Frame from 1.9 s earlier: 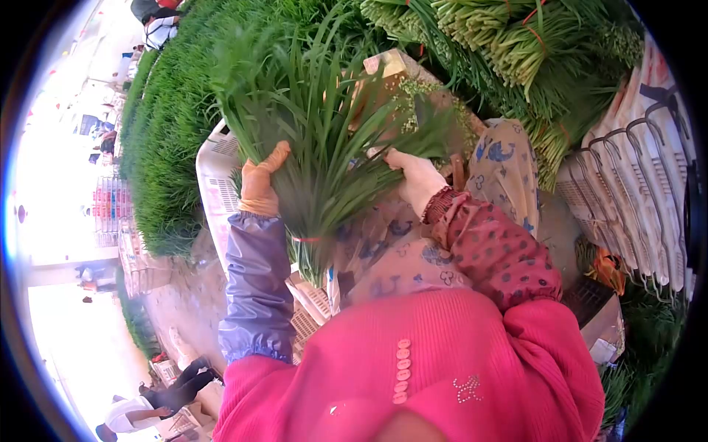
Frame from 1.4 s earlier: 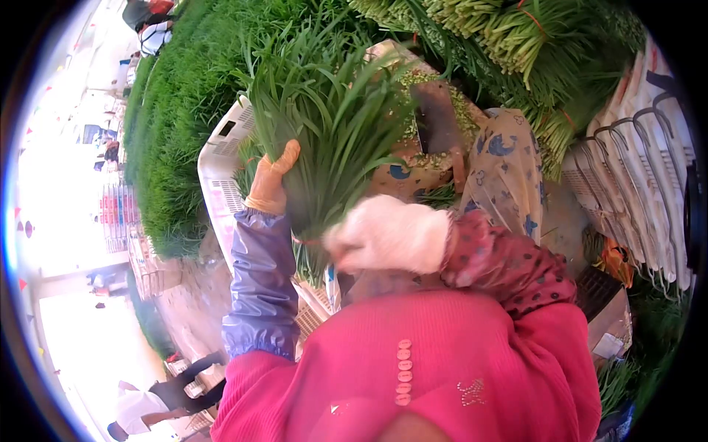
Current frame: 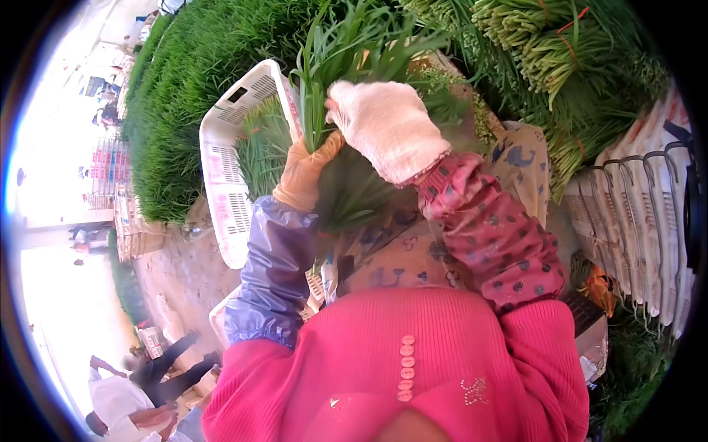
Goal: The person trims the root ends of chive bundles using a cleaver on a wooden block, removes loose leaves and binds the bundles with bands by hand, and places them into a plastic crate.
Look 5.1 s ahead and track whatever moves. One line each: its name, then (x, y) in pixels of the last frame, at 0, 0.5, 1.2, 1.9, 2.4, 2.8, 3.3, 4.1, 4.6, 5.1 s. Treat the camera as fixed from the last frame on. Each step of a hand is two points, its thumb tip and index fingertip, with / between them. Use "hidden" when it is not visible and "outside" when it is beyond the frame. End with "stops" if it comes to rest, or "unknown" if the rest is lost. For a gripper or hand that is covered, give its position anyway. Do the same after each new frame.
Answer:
chive bundle with red band: (348, 138) (336, 150) (417, 180) (380, 160) (375, 166) (379, 167) (380, 174) (371, 181) stops
left hand: (337, 134)/(344, 127) (303, 131)/(304, 121) (389, 165)/(375, 121) (354, 142)/(353, 125) (346, 141)/(346, 123) (351, 145)/(351, 128) (348, 142)/(348, 129) (363, 142)/(361, 128) (350, 138)/(344, 123) (348, 137)/(344, 123)
right hand: (336, 107)/(349, 104) (406, 203)/(386, 165) (497, 133)/(504, 117) (404, 218)/(387, 180) (395, 195)/(407, 159) (427, 157)/(424, 142) (457, 162)/(466, 150) (374, 178)/(380, 164) (384, 202)/(400, 190) (386, 183)/(396, 164)

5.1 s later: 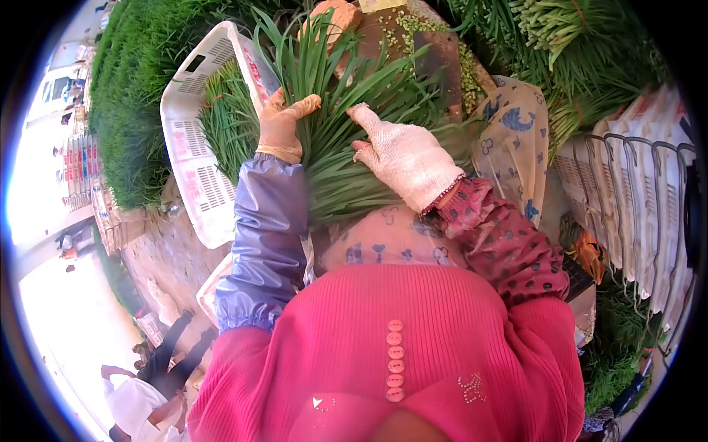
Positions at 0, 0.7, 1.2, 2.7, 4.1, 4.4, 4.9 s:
chive bundle with red band: (341, 144) (343, 147) (341, 147) (346, 149) (362, 150) (399, 140) (343, 133)
left hand: (312, 98)/(306, 82) (314, 97)/(307, 83) (314, 97)/(307, 81) (333, 103)/(326, 81) (336, 99)/(327, 72) (396, 147)/(359, 55) (323, 111)/(314, 86)
right hand: (359, 151)/(369, 127) (364, 141)/(363, 115) (362, 134)/(372, 126) (349, 85)/(350, 74) (348, 96)/(347, 83) (460, 29)/(452, 26) (394, 188)/(392, 160)

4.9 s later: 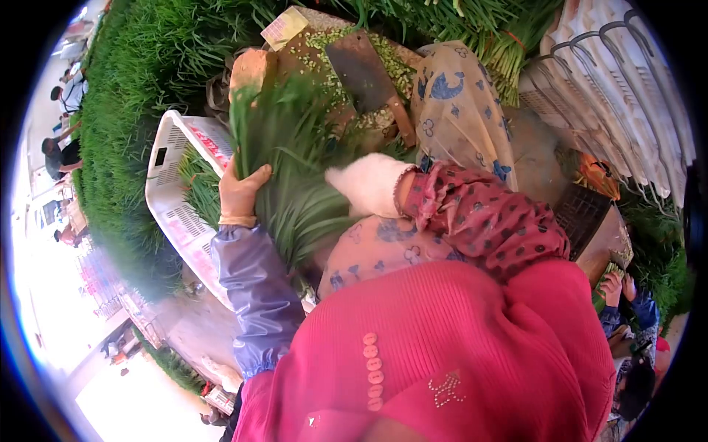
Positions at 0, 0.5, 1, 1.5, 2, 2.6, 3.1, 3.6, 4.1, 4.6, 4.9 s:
chive bundle with red band: (293, 177) (300, 172) (282, 219) (221, 215) (215, 206) (233, 204) (238, 198) (231, 208) (242, 234) (231, 243) (246, 219)
left hand: (268, 166)/(254, 146) (280, 167)/(261, 137) (257, 290)/(244, 275) (205, 256)/(209, 198) (196, 223)/(209, 185) (226, 233)/(217, 166) (230, 243)/(223, 162) (246, 231)/(208, 178) (209, 267)/(191, 206) (218, 260)/(196, 199) (201, 270)/(187, 225)
right hand: (358, 206)/(348, 181) (343, 171)/(303, 119) (333, 206)/(306, 173) (312, 236)/(277, 181) (244, 226)/(247, 202) (205, 270)/(190, 241) (292, 204)/(242, 121) (290, 227)/(241, 178) (358, 142)/(356, 127) (200, 166)/(192, 163) (320, 140)/(314, 126)

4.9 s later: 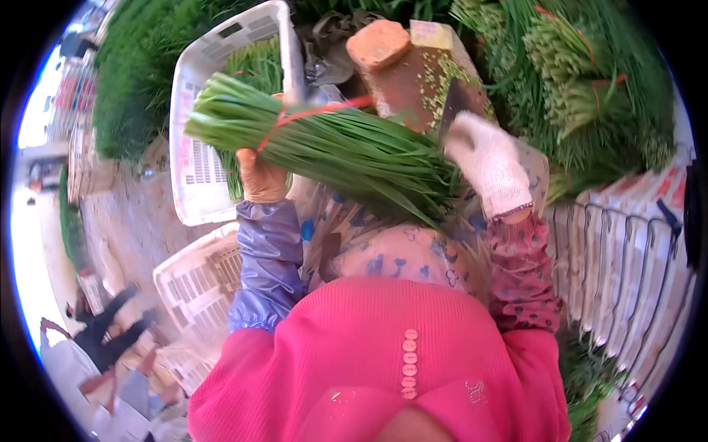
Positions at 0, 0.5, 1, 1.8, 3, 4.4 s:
chive bundle with red band: (326, 146) (330, 148) (362, 161) (170, 113) (245, 106) hidden
left hand: (244, 154)/(250, 101) (239, 216)/(247, 183) (324, 183)/(356, 111) (162, 80)/(152, 79) (268, 141)/(243, 137) outside
right hand: (449, 145)/(450, 131) (387, 202)/(390, 157) (417, 199)/(409, 157) (453, 198)/(456, 186) (514, 154)/(518, 143) unknown

